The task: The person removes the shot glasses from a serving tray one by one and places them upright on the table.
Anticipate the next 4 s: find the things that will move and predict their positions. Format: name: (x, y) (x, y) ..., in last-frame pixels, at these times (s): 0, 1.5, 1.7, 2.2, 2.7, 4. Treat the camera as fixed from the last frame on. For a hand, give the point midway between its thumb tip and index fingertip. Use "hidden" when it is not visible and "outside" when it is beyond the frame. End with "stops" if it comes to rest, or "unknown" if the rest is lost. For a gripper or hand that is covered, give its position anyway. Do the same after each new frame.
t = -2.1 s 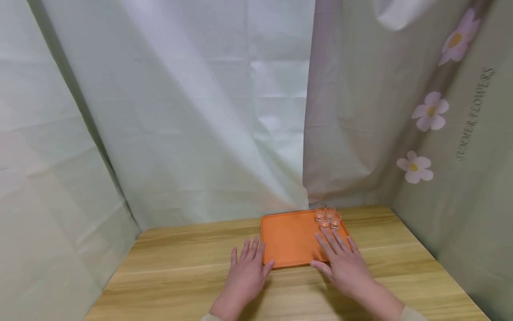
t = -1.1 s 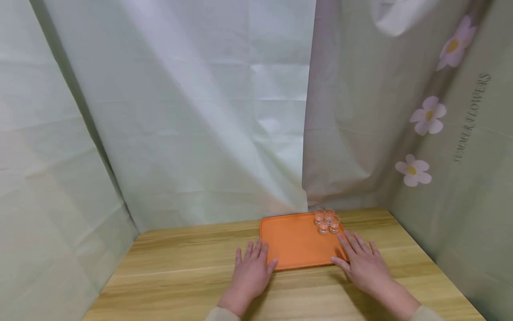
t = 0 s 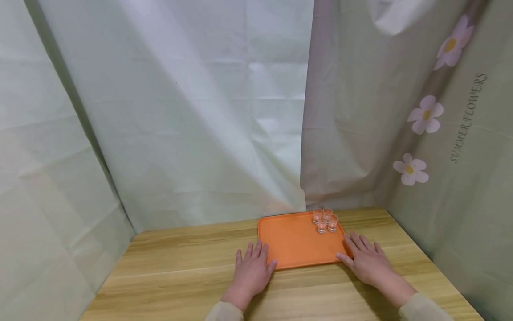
orange serving tray: (303, 239) (301, 241) (301, 241) (299, 243) (295, 245) (284, 252)
clear shot glass: (332, 224) (331, 226) (331, 226) (328, 228) (326, 229) (316, 234)
clear shot glass: (327, 215) (326, 216) (325, 216) (323, 218) (321, 219) (311, 225)
clear shot glass: (321, 226) (320, 228) (320, 228) (317, 230) (315, 231) (305, 235)
left hand: (263, 254) (261, 258) (260, 258) (257, 261) (254, 263) (243, 272)

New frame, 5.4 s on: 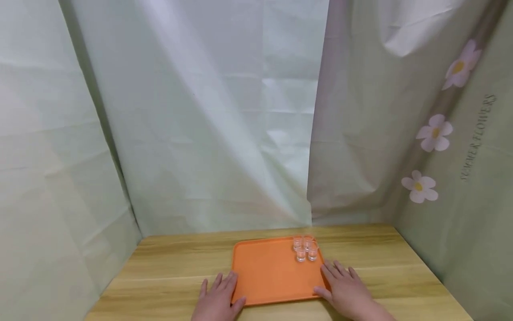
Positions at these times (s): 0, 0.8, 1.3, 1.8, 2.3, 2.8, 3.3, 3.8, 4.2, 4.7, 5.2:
orange serving tray: (278, 269) (269, 274) (266, 277) stops
clear shot glass: (313, 252) (305, 257) (302, 259) (301, 259) stops
clear shot glass: (308, 243) (300, 247) (297, 248) stops
clear shot glass: (301, 254) (293, 258) (290, 261) stops
left hand: (233, 289) (223, 297) (219, 296) unknown
right hand: (308, 280) (301, 290) (297, 290) (296, 291) (294, 290) (293, 291) (293, 291) (296, 288) (301, 262) (300, 248) (295, 254)

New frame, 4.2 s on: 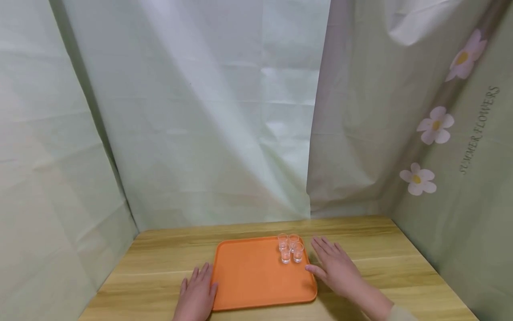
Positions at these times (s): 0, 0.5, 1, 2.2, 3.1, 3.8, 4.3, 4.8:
clear shot glass: (298, 254) (298, 254) (298, 254) (300, 252) (325, 240) (328, 234) stops
right hand: (300, 256) (299, 242) (295, 248) (291, 254) (313, 241) (318, 235) (319, 237) (318, 227)

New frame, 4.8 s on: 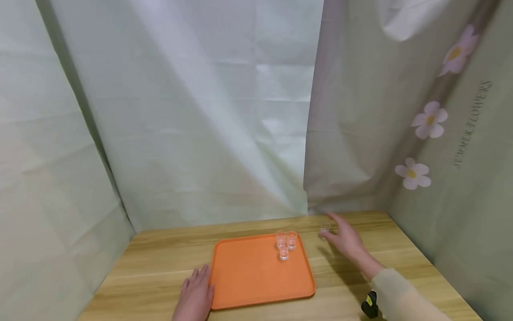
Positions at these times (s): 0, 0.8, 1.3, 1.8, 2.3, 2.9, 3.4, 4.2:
clear shot glass: (292, 241) (292, 241) (292, 241) (291, 242) (293, 242) (309, 243) (326, 239) (342, 234)
right hand: (315, 223) (288, 234) (283, 235) (281, 240) (284, 243) (298, 242) (317, 240) (333, 234)

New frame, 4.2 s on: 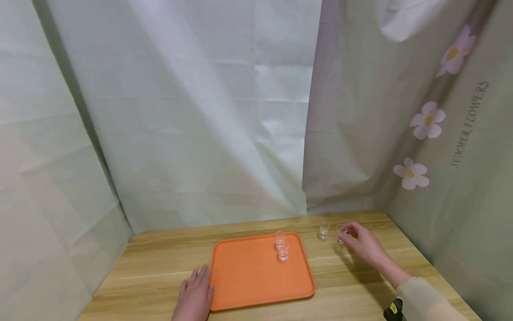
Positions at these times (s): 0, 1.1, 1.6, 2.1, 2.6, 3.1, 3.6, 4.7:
right hand: (332, 234) (329, 231) (329, 230) (329, 230) (331, 225) (323, 223) (309, 227) (288, 237)

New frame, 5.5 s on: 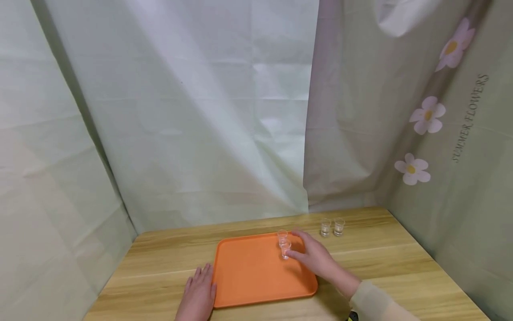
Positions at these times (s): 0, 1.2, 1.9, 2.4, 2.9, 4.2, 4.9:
clear shot glass: (285, 251) (285, 250) (285, 250) (287, 251) (289, 251) (308, 246) (322, 244)
right hand: (280, 243) (276, 250) (275, 250) (277, 251) (278, 251) (297, 245) (312, 242)

